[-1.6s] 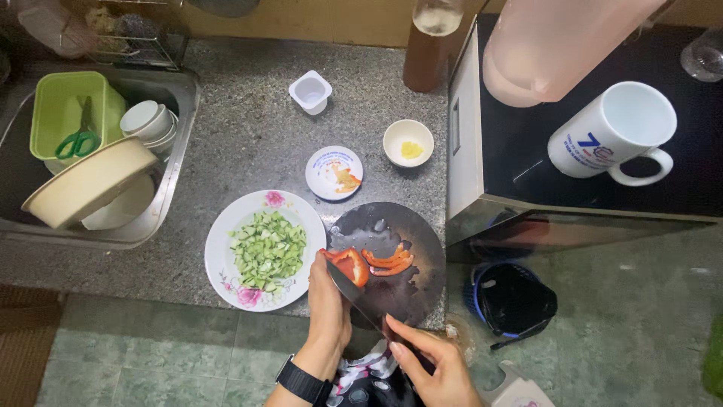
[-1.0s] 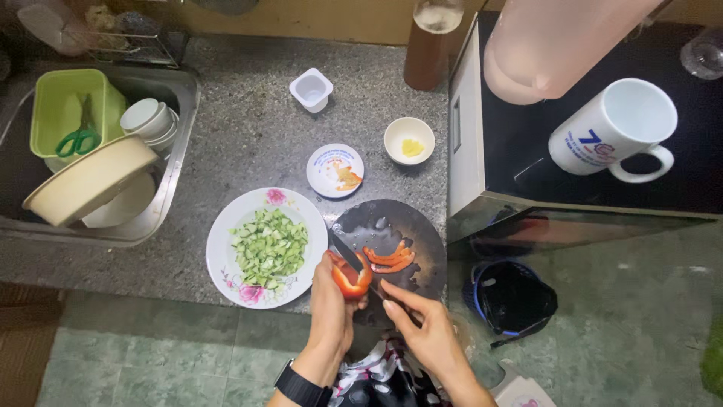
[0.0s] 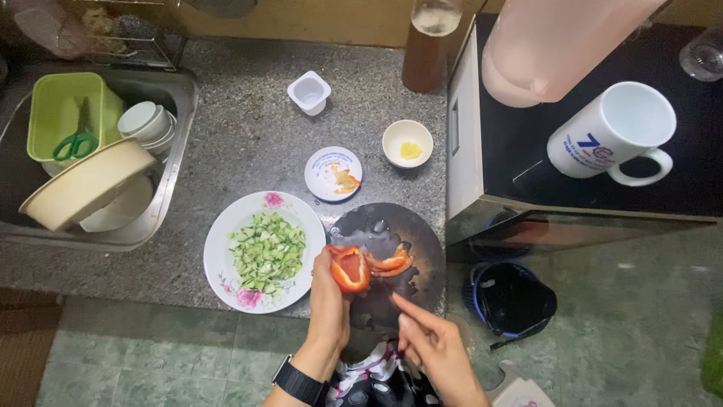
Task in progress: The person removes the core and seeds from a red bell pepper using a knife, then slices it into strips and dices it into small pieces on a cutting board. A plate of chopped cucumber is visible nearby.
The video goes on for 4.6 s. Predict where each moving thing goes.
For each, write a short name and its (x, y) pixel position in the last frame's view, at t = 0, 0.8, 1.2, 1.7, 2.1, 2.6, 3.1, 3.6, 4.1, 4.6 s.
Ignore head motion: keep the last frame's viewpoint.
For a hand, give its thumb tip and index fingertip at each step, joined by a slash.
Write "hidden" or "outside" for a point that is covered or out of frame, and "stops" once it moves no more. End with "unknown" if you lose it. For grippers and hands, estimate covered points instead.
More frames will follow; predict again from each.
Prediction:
black-handled kitchen knife: (384, 300) (371, 306) (376, 294) (382, 298) (368, 313) (368, 283) (385, 292) (391, 299) (369, 309) (363, 294)
red bell pepper piece: (349, 269) (345, 274) (351, 281) (349, 274) (344, 267) (351, 279) (361, 283) (373, 278) (346, 265) (346, 267)
left hand: (322, 253)/(344, 249) (317, 258)/(338, 259) (325, 260)/(347, 265) (323, 258)/(346, 256) (313, 257)/(334, 253) (321, 260)/(341, 262) (337, 264)/(360, 265) (350, 256)/(369, 257) (317, 255)/(335, 250) (316, 258)/(335, 251)
right hand: (403, 325)/(397, 303) (392, 334)/(388, 309) (395, 321)/(389, 302) (397, 318)/(388, 299) (391, 351)/(387, 323) (388, 321)/(385, 298) (398, 300)/(387, 293) (404, 298)/(394, 307) (394, 350)/(390, 322) (389, 332)/(384, 306)

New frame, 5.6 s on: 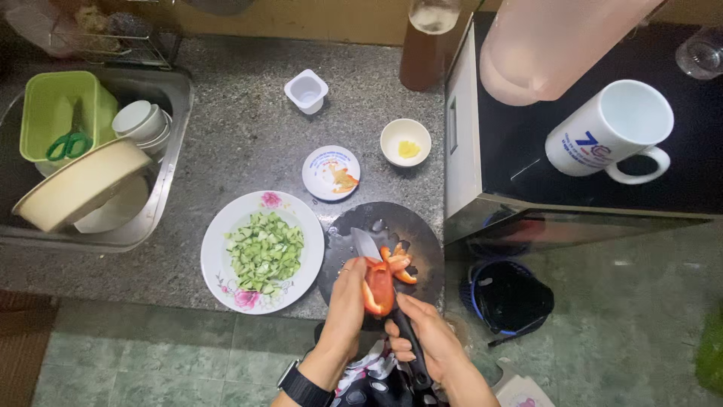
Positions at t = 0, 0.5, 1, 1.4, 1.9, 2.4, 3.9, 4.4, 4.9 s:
black-handled kitchen knife: (391, 303) (370, 302) (366, 311) (365, 308) (374, 298) (379, 301) (389, 301) (372, 306) (363, 308)
red bell pepper piece: (377, 287) (350, 266) (342, 264) (337, 264) (348, 279) (347, 274) (365, 282) (350, 266) (341, 264)
left hand: (355, 262)/(374, 266) (322, 252)/(339, 250) (313, 253)/(331, 250) (309, 254)/(328, 252) (322, 262)/(340, 263) (326, 258)/(340, 258) (349, 264)/(365, 263) (328, 252)/(338, 251) (319, 254)/(327, 253)
right hand: (399, 296)/(389, 305) (392, 338)/(385, 309) (393, 351)/(389, 322) (388, 337)/(383, 310) (392, 322)/(386, 300) (395, 322)/(385, 304) (402, 300)/(393, 312) (393, 343)/(387, 314) (389, 345)/(385, 317)

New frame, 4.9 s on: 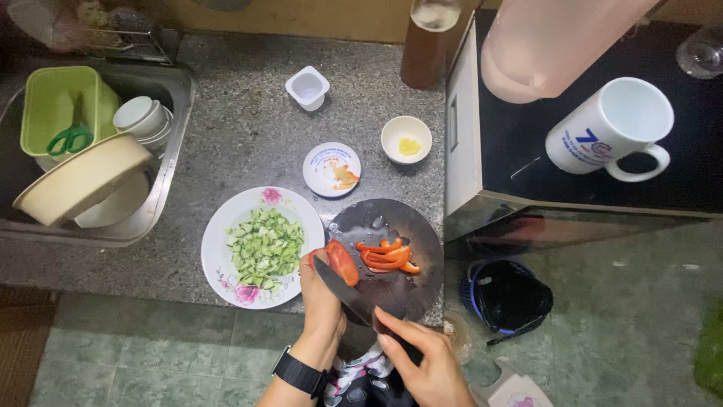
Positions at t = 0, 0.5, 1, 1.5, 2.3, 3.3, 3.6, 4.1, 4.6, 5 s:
black-handled kitchen knife: (361, 306) (375, 302) (383, 295) (365, 310) (366, 285) (362, 307) (362, 306) (366, 282) (384, 293) (371, 297)
red bell pepper piece: (340, 262) (345, 273) (367, 294) (344, 265) (354, 280) (346, 262) (345, 262) (356, 281) (363, 286) (350, 265)
left hand: (318, 252)/(326, 251) (327, 258)/(335, 259) (353, 274)/(362, 274) (324, 251)/(332, 251) (333, 260)/(344, 262) (326, 248)/(337, 249) (326, 248)/(334, 250) (334, 259)/(346, 264) (349, 263)/(361, 266) (330, 251)/(341, 249)
right hand: (387, 344)/(383, 315) (395, 329)/(390, 305) (394, 296)/(379, 302) (392, 350)/(388, 323) (386, 316)/(383, 294) (389, 347)/(384, 317) (387, 342)/(384, 313) (385, 316)/(384, 294) (398, 296)/(386, 303) (391, 335)/(383, 310)

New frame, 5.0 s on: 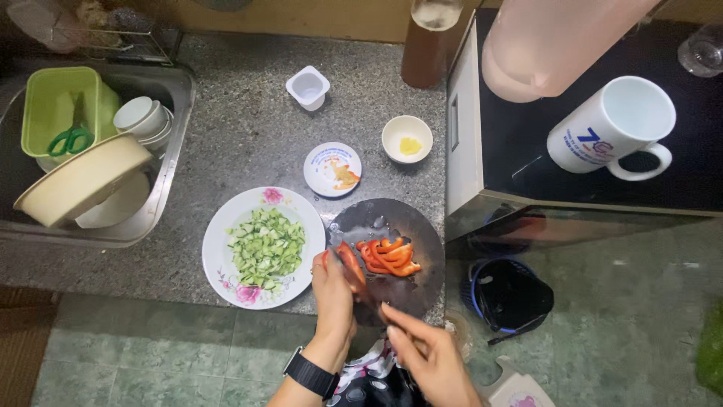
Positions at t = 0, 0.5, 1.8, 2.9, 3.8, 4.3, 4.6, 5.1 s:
black-handled kitchen knife: (371, 298) (363, 293) (384, 300) (368, 282) (384, 297) (364, 304) (368, 310) (378, 293)
red bell pepper piece: (349, 267) (353, 269) (363, 272) (360, 281) (356, 272) (349, 270) (344, 271) (366, 292)
left hand: (329, 252)/(341, 251) (336, 254)/(344, 258) (346, 250)/(356, 250) (341, 260)/(349, 264) (339, 253)/(351, 251) (333, 254)/(343, 258) (329, 256)/(334, 259) (350, 267)/(357, 271)
right hand: (391, 337)/(383, 312) (383, 331)/(378, 305) (398, 301)/(388, 313) (385, 315)/(383, 292) (399, 311)/(384, 308) (385, 340)/(381, 313) (387, 341)/(383, 313) (392, 314)/(381, 299)

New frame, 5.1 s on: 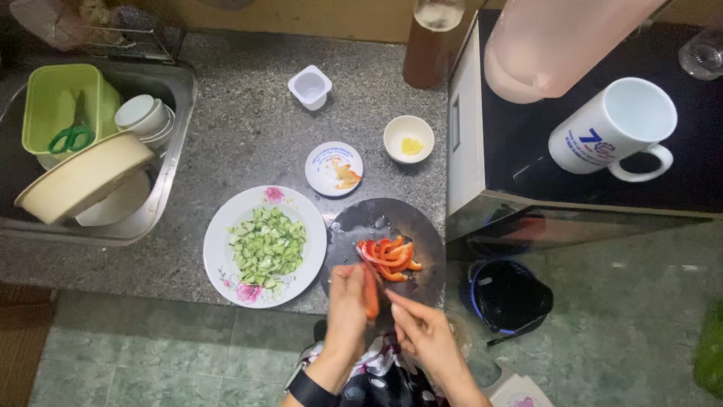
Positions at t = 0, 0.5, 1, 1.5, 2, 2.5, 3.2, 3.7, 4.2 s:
black-handled kitchen knife: (382, 293) (398, 297) (393, 299) (423, 241) (412, 249) (369, 287) (367, 316) (371, 301) (381, 297)
red bell pepper piece: (369, 292) (360, 270) (383, 271) (376, 257) (367, 263) (355, 272) (346, 268) (352, 274) (371, 292)
left hand: (353, 267)/(361, 271) (363, 260)/(371, 256) (390, 275)/(392, 260) (378, 277)/(386, 247) (373, 289)/(372, 259) (342, 251)/(355, 253) (331, 252)/(342, 251) (333, 257)/(338, 259) (359, 270)/(362, 270)
right hand: (395, 314)/(385, 299) (413, 293)/(394, 299) (407, 294)/(396, 310) (410, 267)/(413, 251) (396, 270)/(400, 255) (393, 317)/(387, 282) (388, 350)/(384, 318) (388, 327)/(385, 300) (395, 308)/(381, 304)

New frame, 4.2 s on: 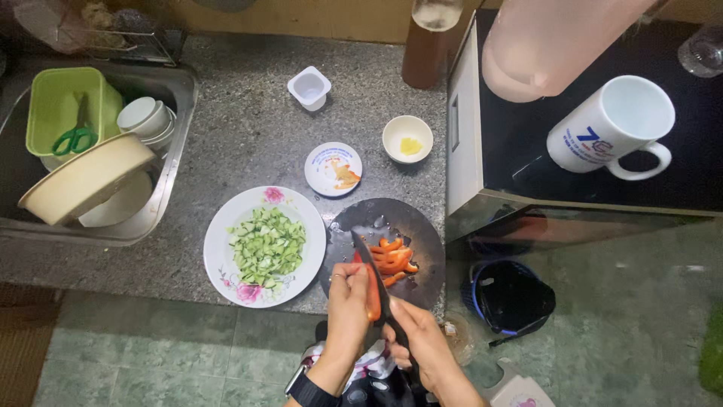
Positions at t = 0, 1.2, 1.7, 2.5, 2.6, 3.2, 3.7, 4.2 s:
black-handled kitchen knife: (381, 295) (365, 297) (356, 305) (367, 286) (377, 293) (371, 296) (361, 294) (366, 283)
red bell pepper piece: (371, 289) (347, 264) (339, 262) (358, 285) (368, 291) (351, 266) (349, 262) (357, 283)
left hand: (359, 268)/(362, 268) (333, 256)/(337, 256) (323, 247)/(327, 249) (342, 264)/(346, 268) (352, 265)/(356, 269) (337, 247)/(342, 250) (334, 248)/(339, 254) (341, 262)/(346, 264)
right hand: (395, 305)/(381, 302) (384, 328)/(381, 302) (380, 338)/(376, 309) (383, 316)/(376, 296) (388, 302)/(373, 299) (388, 328)/(379, 304) (384, 330)/(381, 303) (384, 314)/(380, 289)

